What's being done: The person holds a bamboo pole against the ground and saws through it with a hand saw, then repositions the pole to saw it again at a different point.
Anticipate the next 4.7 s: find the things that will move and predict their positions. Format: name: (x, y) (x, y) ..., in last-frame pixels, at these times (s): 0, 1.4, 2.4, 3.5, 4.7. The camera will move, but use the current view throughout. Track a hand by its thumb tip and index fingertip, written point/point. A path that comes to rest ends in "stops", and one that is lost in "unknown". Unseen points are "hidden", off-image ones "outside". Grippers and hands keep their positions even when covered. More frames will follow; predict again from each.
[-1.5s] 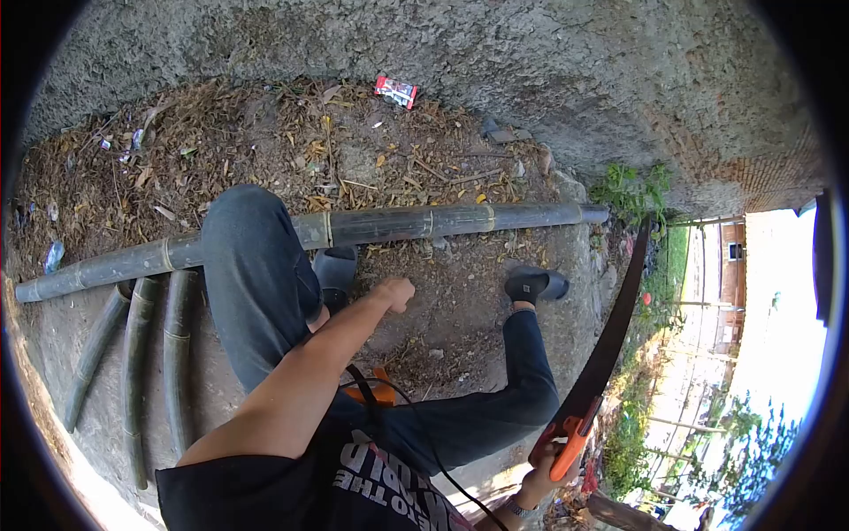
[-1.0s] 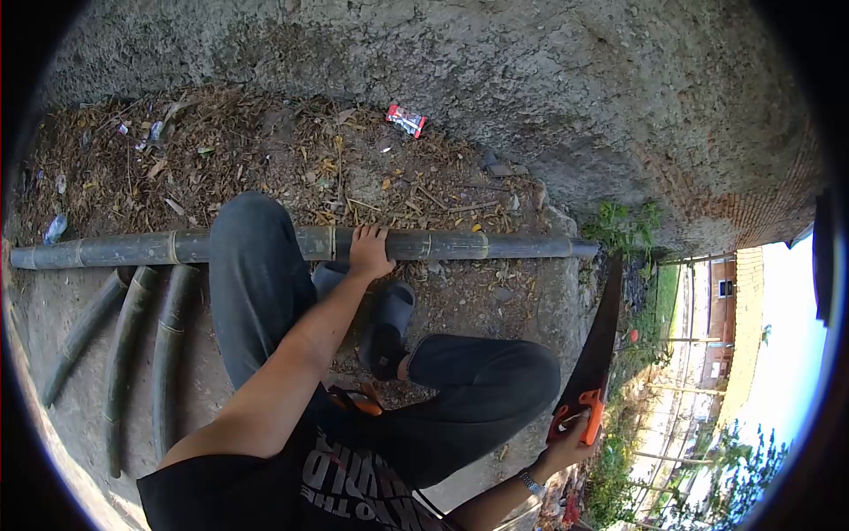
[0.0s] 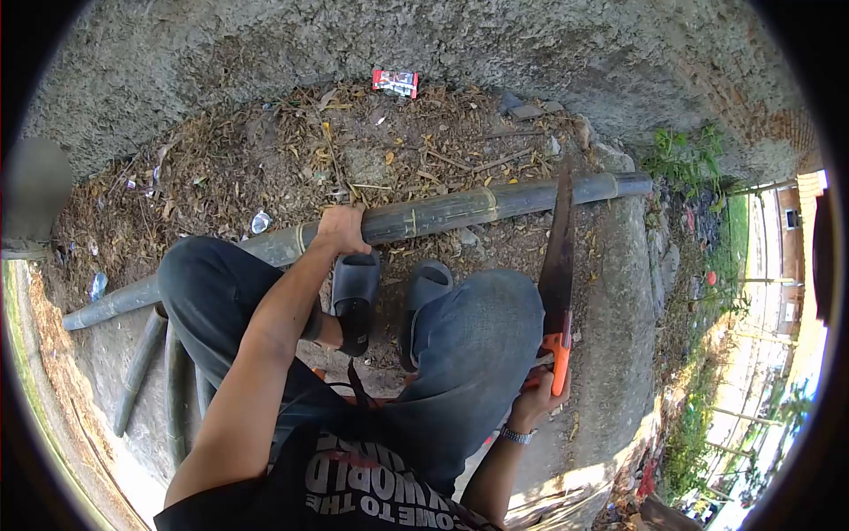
hand saw with orange handle: (557, 281) (395, 276) (391, 284) (388, 254) (384, 253)
long bamboo pole: (342, 231) (321, 239) (323, 244) stops
right hand: (550, 371)/(550, 364) (409, 349)/(403, 345) (392, 351)/(395, 358) (384, 330)/(389, 341) (382, 324)/(384, 325)

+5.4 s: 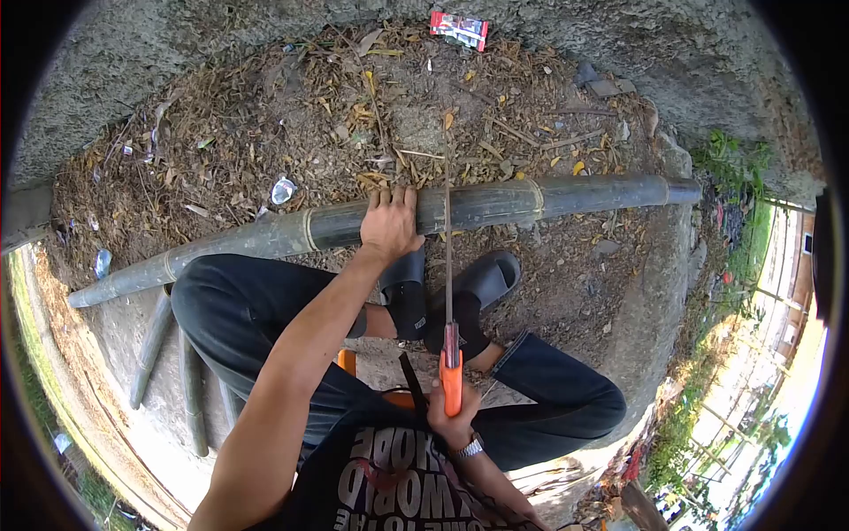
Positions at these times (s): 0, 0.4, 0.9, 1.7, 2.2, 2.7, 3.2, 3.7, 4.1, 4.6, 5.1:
hand saw with orange handle: (450, 279) (460, 293) (462, 237) (452, 282) (455, 238) (450, 271) (438, 274) (449, 269) (453, 286) (456, 276) (456, 247)
left hand: (417, 232)/(406, 187) (425, 228)/(412, 180) (427, 232)/(408, 183) (425, 227)/(409, 184) (419, 231)/(407, 188) (417, 229)/(407, 184) (419, 227)/(404, 187) (418, 231)/(407, 184) (420, 228)/(409, 179) (424, 231)/(406, 182) (434, 217)/(413, 179)
right hand: (433, 364)/(437, 370) (441, 378)/(447, 375) (444, 327)/(450, 332) (435, 373)/(442, 376) (440, 339)/(444, 344) (437, 363)/(439, 362) (417, 373)/(422, 371) (435, 352)/(438, 351) (442, 358)/(445, 364) (440, 378)/(441, 371) (434, 344)/(443, 342)

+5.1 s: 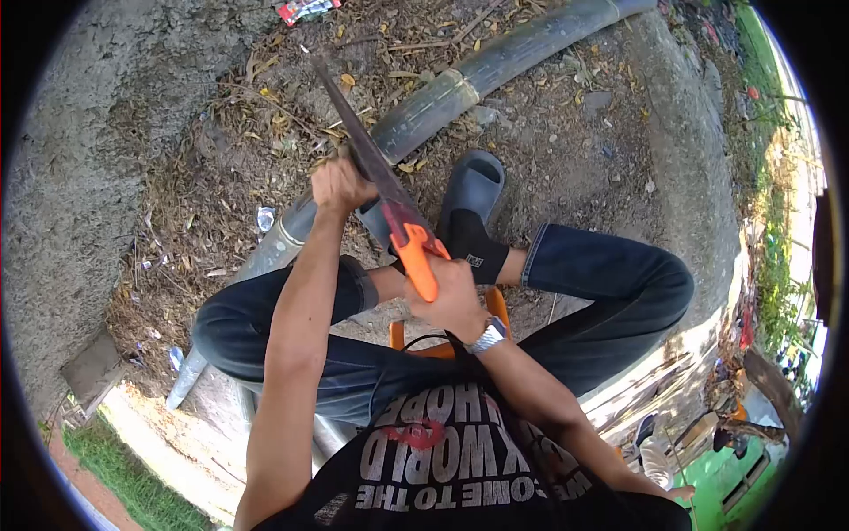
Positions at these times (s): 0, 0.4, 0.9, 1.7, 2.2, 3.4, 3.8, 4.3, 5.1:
hand saw with orange handle: (382, 179) (381, 182) (329, 127) (578, 224) (473, 248) (392, 195) (392, 179) (393, 182) (392, 187)
long bamboo pole: (308, 215) (308, 210) (322, 210) (318, 211) (325, 214) (320, 217) stops
left hand: (380, 163)/(344, 144) (378, 170)/(342, 147) (380, 173)/(346, 152) (385, 182)/(355, 146) (381, 194)/(351, 157) (384, 190)/(353, 160) (365, 180)/(352, 171) (369, 178)/(351, 167) (363, 179)/(349, 163)
right hand: (411, 281)/(421, 275) (407, 260)/(419, 263) (360, 184)/(373, 186) (571, 356)/(569, 362) (500, 375)/(503, 370) (434, 277)/(434, 257) (430, 263)/(424, 245) (428, 263)/(426, 248) (416, 267)/(415, 259)

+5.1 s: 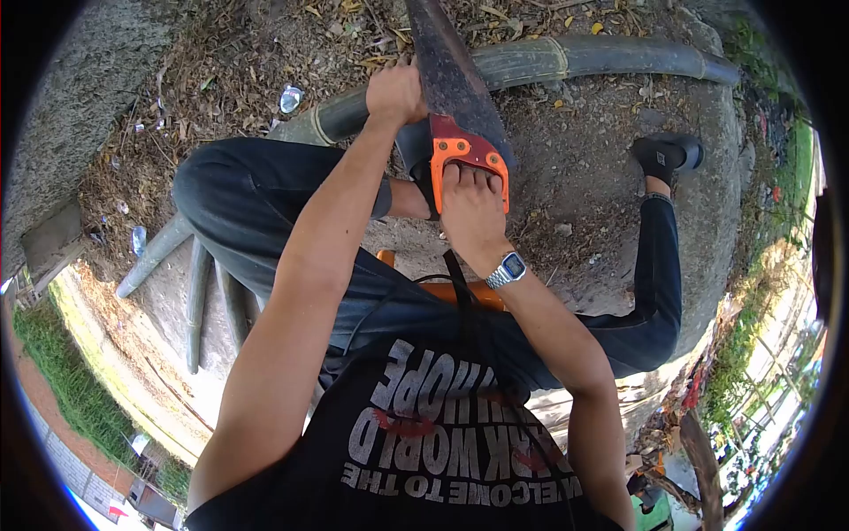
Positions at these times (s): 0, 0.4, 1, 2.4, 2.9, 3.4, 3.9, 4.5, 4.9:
hand saw with orange handle: (458, 100) (483, 107) (469, 110) (482, 149) (478, 149) (476, 148) (483, 147) (477, 148) (471, 150)
left hand: (419, 87)/(410, 68) (436, 106)/(418, 61) (441, 105)/(421, 61) (433, 96)/(414, 65) stops
right hand: (450, 188)/(454, 179) (499, 214)/(503, 206) (477, 195)/(483, 199) (482, 248)/(491, 249) (477, 245)/(489, 245) (475, 245)/(487, 240) (493, 248)/(502, 243) (479, 250)/(492, 248) (472, 253)/(481, 244)

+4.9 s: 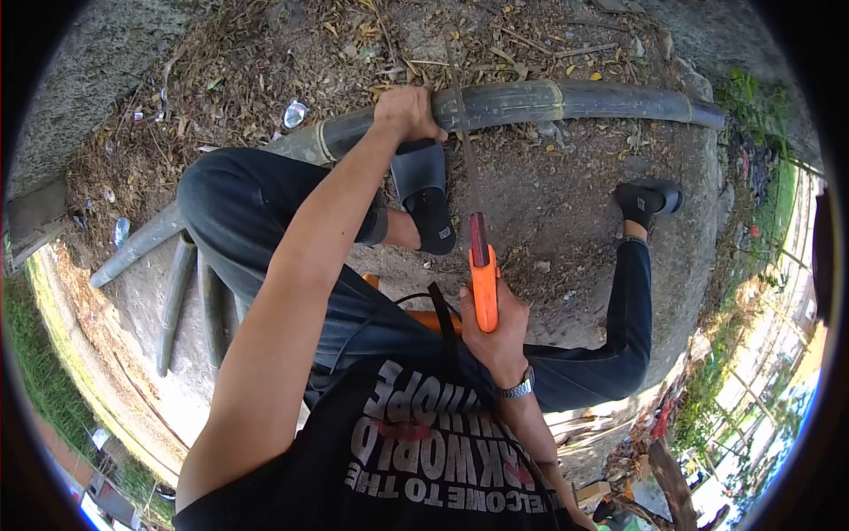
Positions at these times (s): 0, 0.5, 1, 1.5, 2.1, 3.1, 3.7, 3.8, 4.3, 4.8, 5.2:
hand saw with orange handle: (474, 192) (472, 182) (462, 189) (466, 186) (479, 188) (512, 207) (501, 179) (500, 182) (511, 181) (492, 197) (483, 209)
left hand: (442, 133)/(423, 94) (442, 133)/(423, 94) (442, 127)/(422, 97) (444, 134)/(426, 93) (446, 134)/(425, 89) (444, 138)/(425, 95) (455, 131)/(425, 92) (465, 120)/(427, 92) (457, 114)/(428, 92) (448, 140)/(430, 94) (447, 138)/(428, 96)
right hand: (466, 288)/(474, 280) (464, 289)/(476, 279) (439, 308)/(462, 289) (454, 308)/(472, 287) (463, 304)/(492, 276) (521, 307)/(527, 300) (518, 277)/(522, 267) (518, 276)/(521, 267) (529, 279)/(530, 276) (506, 295)/(510, 290) (480, 296)/(487, 300)

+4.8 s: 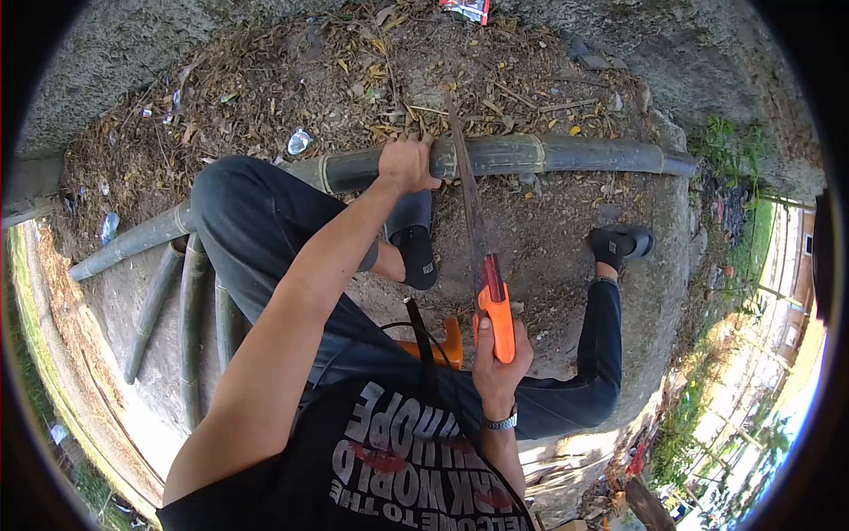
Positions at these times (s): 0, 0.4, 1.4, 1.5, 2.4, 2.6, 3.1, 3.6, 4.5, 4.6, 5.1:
hand saw with orange handle: (476, 232) (468, 241) (468, 230) (469, 207) (467, 247) (465, 175) (466, 232) (470, 202) (461, 169) (456, 228) (467, 203)
left hand: (438, 182)/(426, 138) (437, 180)/(424, 140) (437, 178)/(425, 139) (436, 178)/(424, 140) (438, 171)/(422, 142) (436, 168)/(422, 146) (433, 173)/(420, 152) (444, 176)/(430, 142) (436, 173)/(417, 154) (440, 174)/(418, 152) (446, 169)/(428, 139)
right hand: (486, 319)/(489, 316) (462, 319)/(468, 324) (460, 293)/(464, 287) (459, 280)/(463, 283) (453, 321)/(465, 305) (448, 277)/(461, 261) (458, 310)/(469, 310) (456, 284)/(471, 292) (449, 261)/(464, 267) (446, 304)/(460, 310) (453, 280)/(467, 284)

